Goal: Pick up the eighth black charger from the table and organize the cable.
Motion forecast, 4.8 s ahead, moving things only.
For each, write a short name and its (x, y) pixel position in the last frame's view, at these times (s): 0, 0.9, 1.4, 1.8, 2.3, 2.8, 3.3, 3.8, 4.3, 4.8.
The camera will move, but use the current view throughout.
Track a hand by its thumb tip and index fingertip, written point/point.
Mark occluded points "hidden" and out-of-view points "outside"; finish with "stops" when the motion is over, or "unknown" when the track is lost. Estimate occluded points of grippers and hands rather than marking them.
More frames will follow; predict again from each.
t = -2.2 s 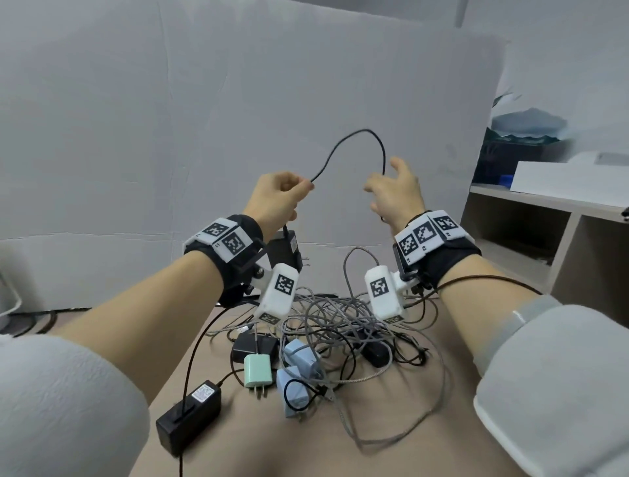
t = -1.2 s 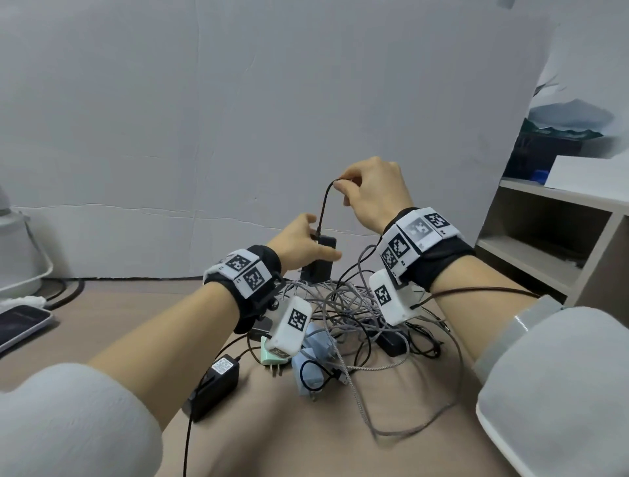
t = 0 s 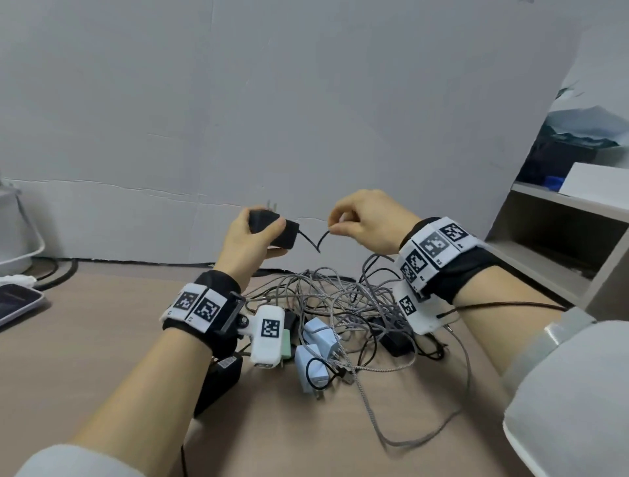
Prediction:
small black charger with cable: (274, 229) (304, 251) (307, 224) (287, 200) (298, 238) (315, 236) (292, 214) (311, 250) (319, 237) (276, 191)
left hand: (280, 220)/(272, 213) (295, 237)/(303, 238) (289, 212)/(304, 213) (272, 199)/(273, 197) (286, 229)/(287, 219) (296, 226)/(307, 226) (281, 211)/(273, 209) (297, 237)/(299, 229) (296, 229)/(306, 230) (256, 199)/(259, 203)
right hand: (331, 225)/(332, 228) (344, 203)/(346, 210) (330, 221)/(327, 238) (287, 291)/(282, 277) (307, 209)/(304, 214) (322, 218)/(315, 223) (287, 296)/(302, 298) (323, 222)/(310, 215) (341, 233)/(325, 236) (300, 281)/(294, 274)

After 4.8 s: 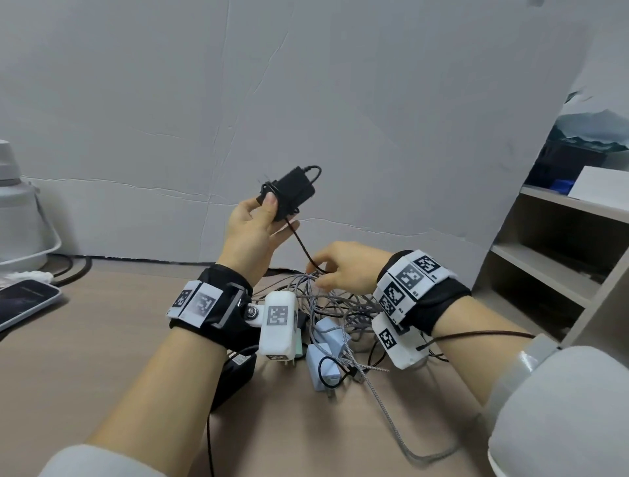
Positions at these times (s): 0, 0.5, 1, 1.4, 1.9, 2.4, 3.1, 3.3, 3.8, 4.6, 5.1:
small black charger with cable: (290, 192) (304, 242) (324, 239) (321, 200) (310, 239) (329, 239) (332, 242) (329, 244) (324, 265) (332, 265) (333, 256)
left hand: (271, 199)/(273, 203) (293, 227)/(298, 214) (300, 225)/(315, 217) (298, 198)/(311, 209) (304, 225)/(301, 224) (319, 223)/(317, 227) (321, 236)/(319, 237) (316, 230)/(318, 234) (317, 250)/(322, 250) (326, 241)/(334, 241) (324, 233)/(324, 236)
right hand: (313, 280)/(307, 273) (319, 210)/(311, 211) (341, 229)/(327, 232) (312, 271)/(304, 251) (318, 240)/(321, 250) (330, 214)/(341, 226) (342, 225)/(346, 228) (337, 228)/(344, 232) (332, 220)/(339, 229) (326, 234)/(340, 236) (341, 225)/(336, 226)

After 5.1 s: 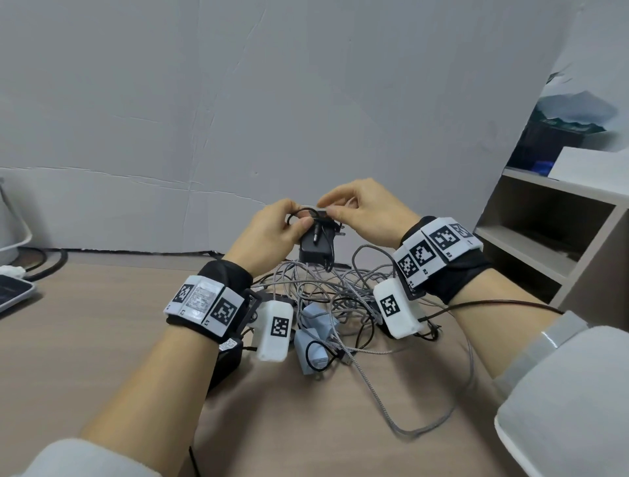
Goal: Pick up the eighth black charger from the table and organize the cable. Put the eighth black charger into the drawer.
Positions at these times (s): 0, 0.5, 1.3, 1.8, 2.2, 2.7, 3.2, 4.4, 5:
small black charger with cable: (318, 241) (305, 228) (299, 220) (320, 222) (323, 239) (355, 242) (469, 274) outside outside
left hand: (308, 218)/(308, 221) (305, 205)/(298, 207) (295, 200)/(290, 194) (307, 202)/(295, 206) (303, 223)/(313, 222) (329, 232)/(339, 211) (446, 257)/(451, 230) outside outside
right hand: (326, 209)/(320, 210) (309, 240)/(319, 232) (324, 226)/(333, 246) (332, 190)/(338, 195) (332, 198)/(338, 203) (350, 213)/(338, 231) (470, 261)/(459, 236) outside outside

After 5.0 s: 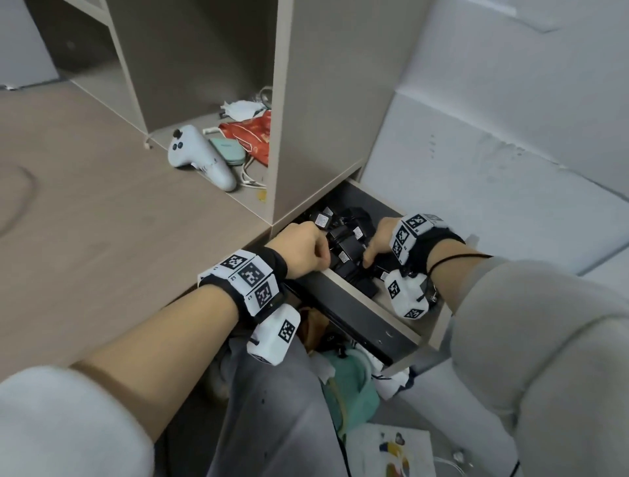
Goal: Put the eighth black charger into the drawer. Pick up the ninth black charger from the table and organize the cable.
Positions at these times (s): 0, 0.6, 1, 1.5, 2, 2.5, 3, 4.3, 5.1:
left hand: (323, 263)/(326, 268) (328, 261)/(329, 264) (236, 173)/(240, 186) outside outside outside outside outside outside
right hand: (357, 272)/(376, 259) (337, 233)/(371, 243) (278, 217)/(299, 219) outside outside outside outside outside outside

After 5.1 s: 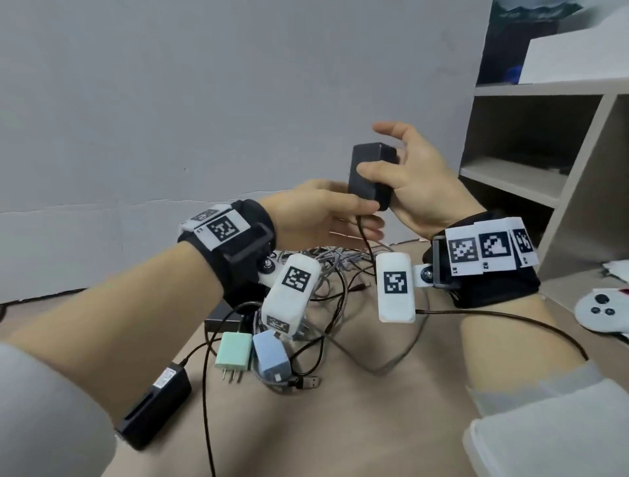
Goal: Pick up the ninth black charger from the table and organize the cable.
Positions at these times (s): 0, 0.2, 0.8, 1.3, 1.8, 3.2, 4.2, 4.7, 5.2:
larger black charger with cable: (372, 175) (350, 142) (283, 117) (341, 145) (250, 108) (216, 88) (318, 98) (269, 98) (288, 143)
tangle of grey cables: (334, 270) (334, 270) (334, 270) (334, 270) (334, 270) (334, 270) (334, 270) (331, 236) (339, 275)
left hand: (374, 214)/(378, 210) (361, 177)/(362, 182) (313, 128)/(302, 145) (360, 173)/(366, 177) (293, 127)/(287, 135) (257, 106)/(244, 119) (330, 143)/(312, 137) (292, 128)/(281, 134) (302, 166)/(290, 162)
right hand: (359, 171)/(373, 132) (348, 163)/(370, 140) (390, 195)/(377, 201) (389, 132)/(377, 124) (328, 219)/(328, 216) (381, 185)/(407, 180) (358, 237)/(360, 242) (396, 162)/(387, 174) (440, 157)/(425, 154)

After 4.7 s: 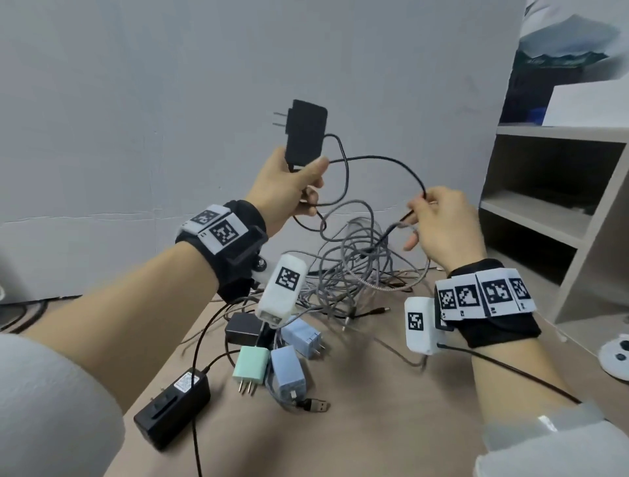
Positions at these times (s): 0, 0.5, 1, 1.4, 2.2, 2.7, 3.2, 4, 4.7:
larger black charger with cable: (306, 134) (319, 172) (325, 115) (290, 147) (360, 233) (297, 223) (215, 237) (287, 237) (293, 243)
tangle of grey cables: (352, 261) (354, 296) stops
left hand: (324, 160)/(313, 164) (330, 194)/(318, 189) (341, 144)/(344, 147) (319, 144)/(308, 142) (387, 219)/(370, 221) (306, 225)/(307, 217) (228, 234)/(209, 229) (276, 250)/(291, 219) (281, 236)/(291, 229)
right hand: (419, 195)/(410, 205) (462, 193)/(447, 189) (338, 216)/(363, 170) (373, 198)/(366, 199) (441, 284)/(445, 296) (380, 211)/(375, 222) (359, 204)/(356, 208) (280, 196)/(284, 213) (308, 173)/(310, 193)

